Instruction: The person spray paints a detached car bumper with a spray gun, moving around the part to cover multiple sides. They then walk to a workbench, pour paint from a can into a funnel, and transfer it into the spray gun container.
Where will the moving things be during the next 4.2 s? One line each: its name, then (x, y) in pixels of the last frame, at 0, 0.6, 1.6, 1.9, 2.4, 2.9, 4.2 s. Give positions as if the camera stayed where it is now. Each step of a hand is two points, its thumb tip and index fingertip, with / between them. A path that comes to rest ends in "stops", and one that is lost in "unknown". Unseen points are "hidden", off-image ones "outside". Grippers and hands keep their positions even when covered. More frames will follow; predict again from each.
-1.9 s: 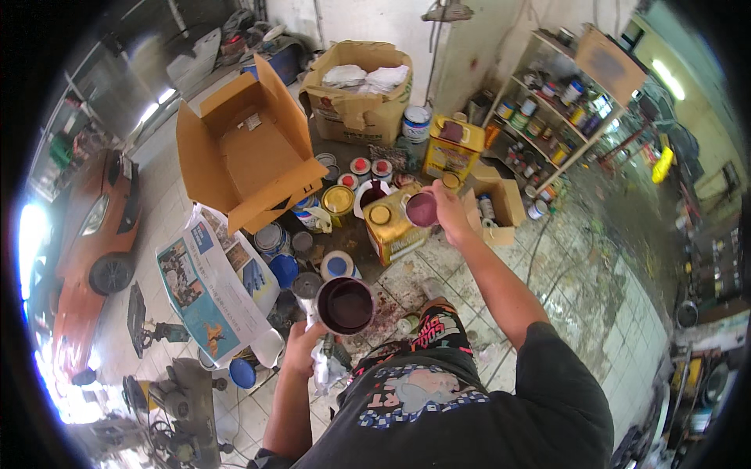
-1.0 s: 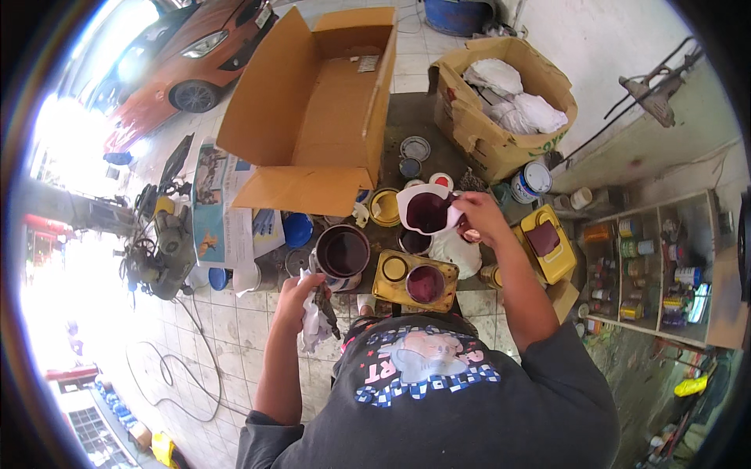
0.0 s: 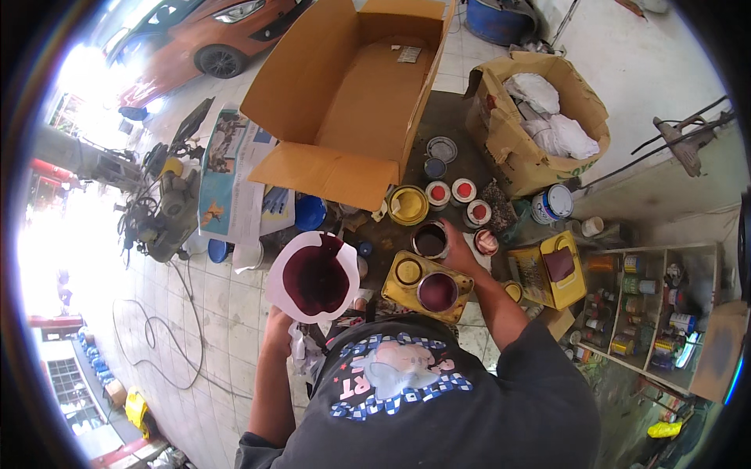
metal spray gun with paint cup: hidden hidden (316, 277) (333, 263) (351, 265) (346, 262) (356, 266)
crumpled white rag: (305, 349) (305, 342) (305, 320) (313, 310) (316, 307) (314, 304) (317, 300)
white paper strainer funnel: (313, 277) (329, 271) (363, 252) (383, 251) (402, 268) (393, 269) (408, 277)
open metal can of maroon paint: (431, 239) (441, 233) (476, 211) (458, 223) (357, 267) (313, 283) (410, 270)
left hand: (298, 307)/(298, 291) (304, 296)/(311, 294) (322, 277)/(327, 285) (336, 274)/(341, 283) (349, 279)/(349, 288) (346, 275)/(347, 286) (356, 277)/(354, 286)
right hand: (427, 259)/(440, 218) (444, 252)/(467, 215) (466, 238)/(491, 193) (482, 265)/(479, 173) (453, 272)/(380, 194) (433, 288)/(348, 219) (489, 276)/(427, 208)

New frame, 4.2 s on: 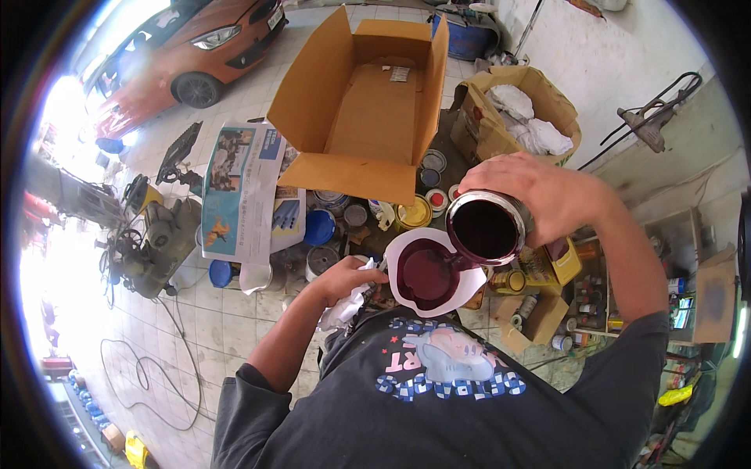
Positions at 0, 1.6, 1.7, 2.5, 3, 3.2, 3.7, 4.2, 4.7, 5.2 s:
metal spray gun with paint cup: (381, 267) (374, 272) (374, 273) hidden hidden hidden (325, 308) (334, 297) (340, 292) (361, 284)
crumpled white rag: (345, 305) (345, 315) (345, 316) (329, 347) (345, 381) (337, 372) (329, 358) (339, 346) (346, 343) (352, 345)
white paper strainer funnel: (429, 272) (426, 267) (426, 267) (357, 279) (351, 309) (353, 298) (360, 279) (381, 277) (369, 270) (372, 276)
open metal can of maroon paint: (487, 226) (473, 230) (472, 231) (471, 221) (449, 239) (442, 240) (442, 240) (442, 240) (442, 240) hidden
left hand: (383, 278)/(380, 288) (378, 280)/(377, 290) (378, 280)/(377, 291) (337, 301)/(333, 283) (338, 340)/(332, 324) (331, 329)/(340, 330) (333, 313)/(342, 319) (345, 307)/(351, 315) (345, 302)/(352, 304) (353, 303)/(359, 308)
right hand: (516, 248)/(465, 194) (509, 260)/(475, 180) (508, 262)/(473, 183) (450, 249)/(458, 206) (439, 252)/(445, 217) (464, 239)/(468, 227) (399, 313)/(397, 304) (424, 313)/(427, 307) (351, 321)/(351, 314) (376, 289)/(385, 283)

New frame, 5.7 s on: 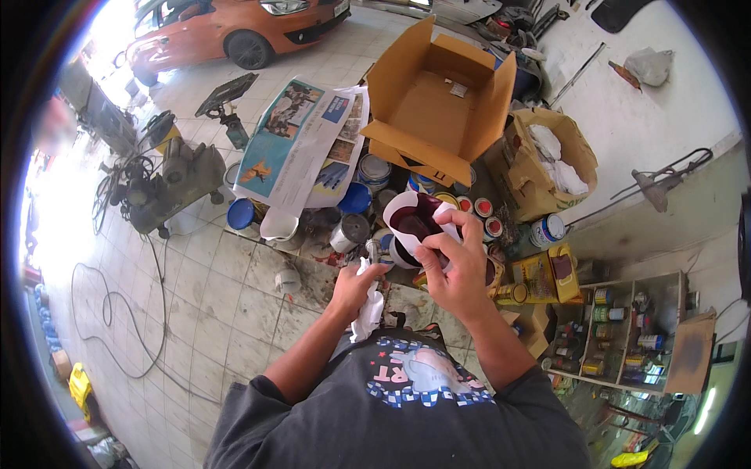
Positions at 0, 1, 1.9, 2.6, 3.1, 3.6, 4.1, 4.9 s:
metal spray gun with paint cup: (393, 252) (410, 244) (418, 243) (412, 245) stops
white paper strainer funnel: (418, 223) (436, 195) (455, 188) (436, 191) (435, 195) (441, 193) (442, 194) (438, 201)
right hand: (417, 248)/(427, 245) (441, 222)/(454, 219) (462, 216)/(475, 214) (451, 219)/(461, 214) (445, 224)/(457, 218) (449, 223)/(460, 219) (448, 225)/(460, 220) (444, 234)/(456, 226)

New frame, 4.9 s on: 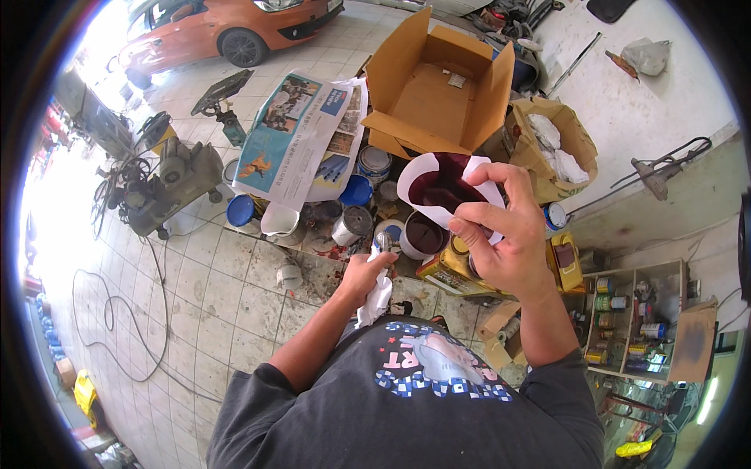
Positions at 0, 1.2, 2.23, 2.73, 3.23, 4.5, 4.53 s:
metal spray gun with paint cup: (412, 238) (411, 239) (408, 247) (405, 256) stops
white paper strainer funnel: (446, 189) (441, 192) (432, 208) (429, 224) (436, 223) stops
right hand: (452, 222)/(464, 214) (446, 225)/(456, 216) (438, 238)/(448, 230) (435, 258)/(442, 250) (441, 259)/(449, 251) stops

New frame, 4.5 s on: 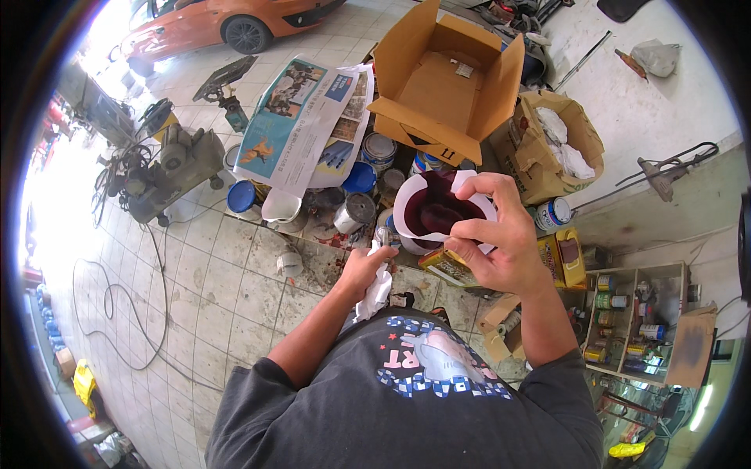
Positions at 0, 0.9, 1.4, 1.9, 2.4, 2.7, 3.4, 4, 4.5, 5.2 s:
white paper strainer funnel: (441, 209) (450, 199) (449, 200) (450, 197) (451, 195) stops
right hand: (449, 244)/(458, 235) (458, 238)/(469, 228) (457, 239)/(469, 230) (459, 237)/(470, 227) stops

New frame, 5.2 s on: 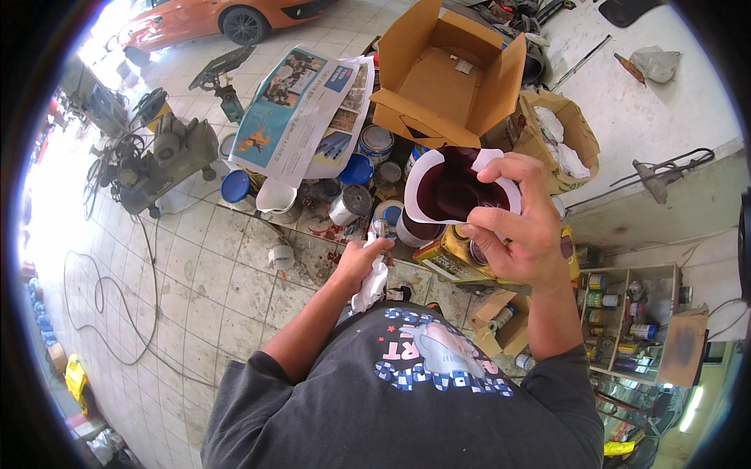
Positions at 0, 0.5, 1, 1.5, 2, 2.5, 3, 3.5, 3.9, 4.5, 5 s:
metal spray gun with paint cup: (411, 230) (411, 227) (412, 223) (420, 196) (444, 204) (456, 209) (462, 210) (468, 213) (465, 215) (459, 218) (458, 220)
crumpled white rag: (372, 284) (373, 283) (373, 281) (378, 255) (392, 259) (409, 262) (418, 268) (426, 275) (425, 273) (420, 276) (421, 279)
white paper strainer funnel: (459, 188) (462, 180) (465, 174) (490, 166) (513, 163) (525, 172) (545, 176) (567, 176) (568, 190) (555, 187) (557, 192)
left hand: (388, 241)/(388, 257) (388, 241)/(389, 256) (389, 239)/(390, 251) (401, 211)/(399, 226) (419, 217)/(416, 228) (432, 218)/(430, 227) (440, 222)/(437, 232) (446, 229)/(444, 238) (444, 227)/(442, 235) (436, 231)/(435, 234) (436, 234)/(435, 238)
right hand: (466, 230)/(480, 221) (471, 226)/(483, 215) (473, 221)/(488, 211) (494, 205)/(507, 196) (516, 193)/(528, 188) (530, 196)/(542, 192) (551, 198)/(559, 194) (571, 202)/(577, 200) (569, 206)/(577, 202) (558, 207)/(568, 204) (559, 214)/(571, 210)

